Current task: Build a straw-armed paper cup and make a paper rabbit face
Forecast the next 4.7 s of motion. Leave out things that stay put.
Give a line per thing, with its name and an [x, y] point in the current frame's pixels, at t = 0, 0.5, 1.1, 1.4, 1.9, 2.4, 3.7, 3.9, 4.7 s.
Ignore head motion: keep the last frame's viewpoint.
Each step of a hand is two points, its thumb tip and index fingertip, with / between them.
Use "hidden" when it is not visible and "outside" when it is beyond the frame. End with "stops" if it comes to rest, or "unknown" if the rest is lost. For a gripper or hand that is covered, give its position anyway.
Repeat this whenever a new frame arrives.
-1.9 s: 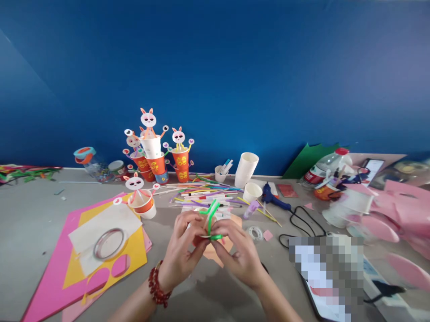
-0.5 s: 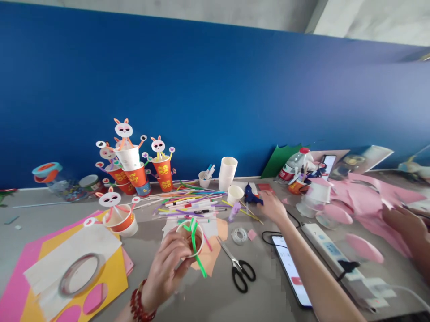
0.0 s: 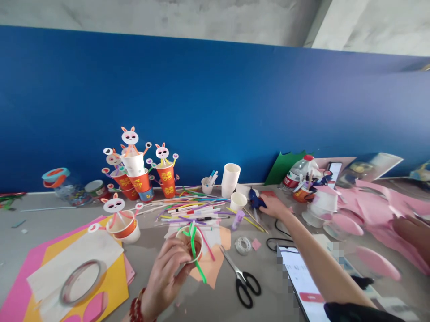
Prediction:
blue hot glue gun: [258, 201] [288, 189] [263, 235] [240, 275] [241, 275] [241, 276] [245, 276] [269, 271] [258, 225]
left hand: [190, 260]/[192, 263] [190, 259]/[191, 263] [198, 263]/[197, 264] [199, 263]/[199, 264] [200, 263]/[199, 264] [199, 263]/[198, 264] [197, 261]/[196, 263] [196, 259]/[195, 262] [194, 263]/[193, 264]
right hand: [257, 202]/[256, 197] [278, 191]/[276, 194] unknown

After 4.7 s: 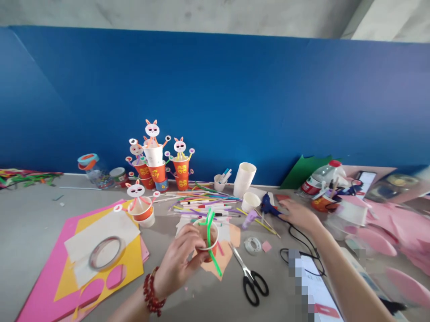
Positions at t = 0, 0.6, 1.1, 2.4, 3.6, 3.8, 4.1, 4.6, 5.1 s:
orange paper cup with green straw arms: [205, 241] [205, 247] [208, 247] [205, 270] [209, 263] [207, 265] [203, 266] [210, 289] [209, 296]
blue hot glue gun: [274, 226] [270, 209] stops
left hand: [206, 252]/[205, 252] [206, 257]/[206, 260] [208, 258]/[210, 259] [194, 256]/[197, 255] [200, 240]/[204, 236] [200, 241]/[205, 236] [200, 243]/[204, 240] [210, 264]/[218, 255] [210, 268]/[218, 266]

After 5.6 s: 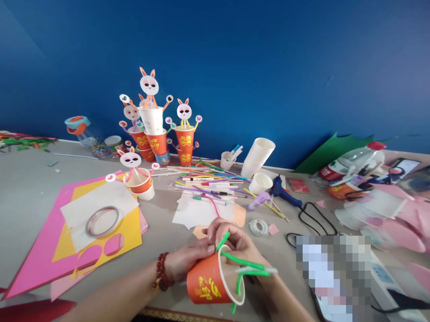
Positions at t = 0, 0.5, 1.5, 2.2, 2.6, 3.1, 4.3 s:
orange paper cup with green straw arms: [214, 278] [214, 277] [213, 254] [197, 240] [198, 242] [200, 246] [202, 250]
left hand: [215, 248]/[229, 247] [218, 241]/[234, 258] [211, 227]/[221, 236] [191, 215]/[211, 234] [192, 216]/[213, 238] [195, 215]/[213, 247] [194, 223]/[212, 249]
right hand: [224, 256]/[220, 248] [220, 256]/[217, 243] [229, 220]/[226, 220] [221, 244]/[222, 227] [215, 252]/[220, 230] [226, 254]/[222, 239] [234, 270]/[226, 243]

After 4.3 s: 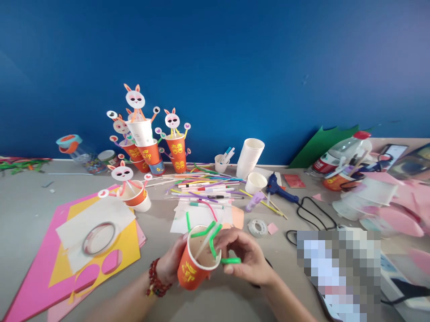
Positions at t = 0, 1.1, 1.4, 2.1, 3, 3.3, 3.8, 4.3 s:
orange paper cup with green straw arms: [197, 259] [194, 233] [192, 236] [193, 236] [195, 239] [196, 239] [201, 248] [200, 251]
left hand: [189, 231]/[209, 256] [190, 243]/[189, 213] [194, 257]/[183, 219] [195, 257]/[186, 218] [199, 255]/[188, 220] [199, 259]/[190, 221] [189, 222]/[199, 225] [190, 230]/[201, 229]
right hand: [229, 276]/[220, 249] [216, 249]/[214, 238] [198, 253]/[197, 247] [202, 255]/[201, 248] [209, 257]/[207, 257] [212, 259]/[210, 260] [214, 266]/[210, 275] [215, 273]/[207, 275]

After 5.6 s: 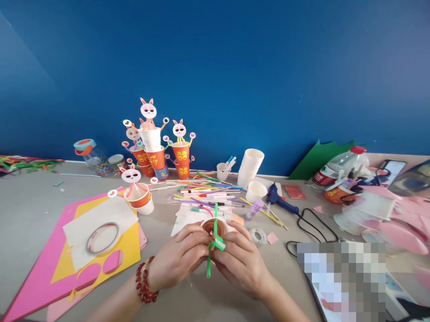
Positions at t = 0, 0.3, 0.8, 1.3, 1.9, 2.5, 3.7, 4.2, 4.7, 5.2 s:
orange paper cup with green straw arms: [214, 234] [215, 235] [208, 275] [201, 258] [210, 260] [211, 260] [212, 257] stops
left hand: [206, 254]/[215, 256] [203, 258]/[213, 259] [179, 261]/[179, 254] [180, 241]/[178, 236] [192, 245]/[190, 240] [198, 249]/[194, 245] stops
right hand: [217, 251]/[209, 255] [226, 261]/[216, 258] [243, 222]/[238, 224] [229, 222]/[230, 232] [226, 236]/[215, 217] [214, 254]/[212, 218] stops

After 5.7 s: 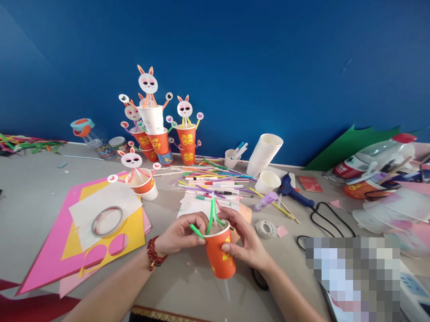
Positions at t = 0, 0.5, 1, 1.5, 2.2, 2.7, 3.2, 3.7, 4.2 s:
right hand: [223, 247]/[221, 208] [223, 247]/[221, 208] [223, 247]/[221, 208] [223, 246]/[221, 209] [232, 231]/[227, 205] [236, 225]/[233, 213] [226, 233]/[226, 209] [221, 239]/[220, 208] [221, 240]/[220, 211]

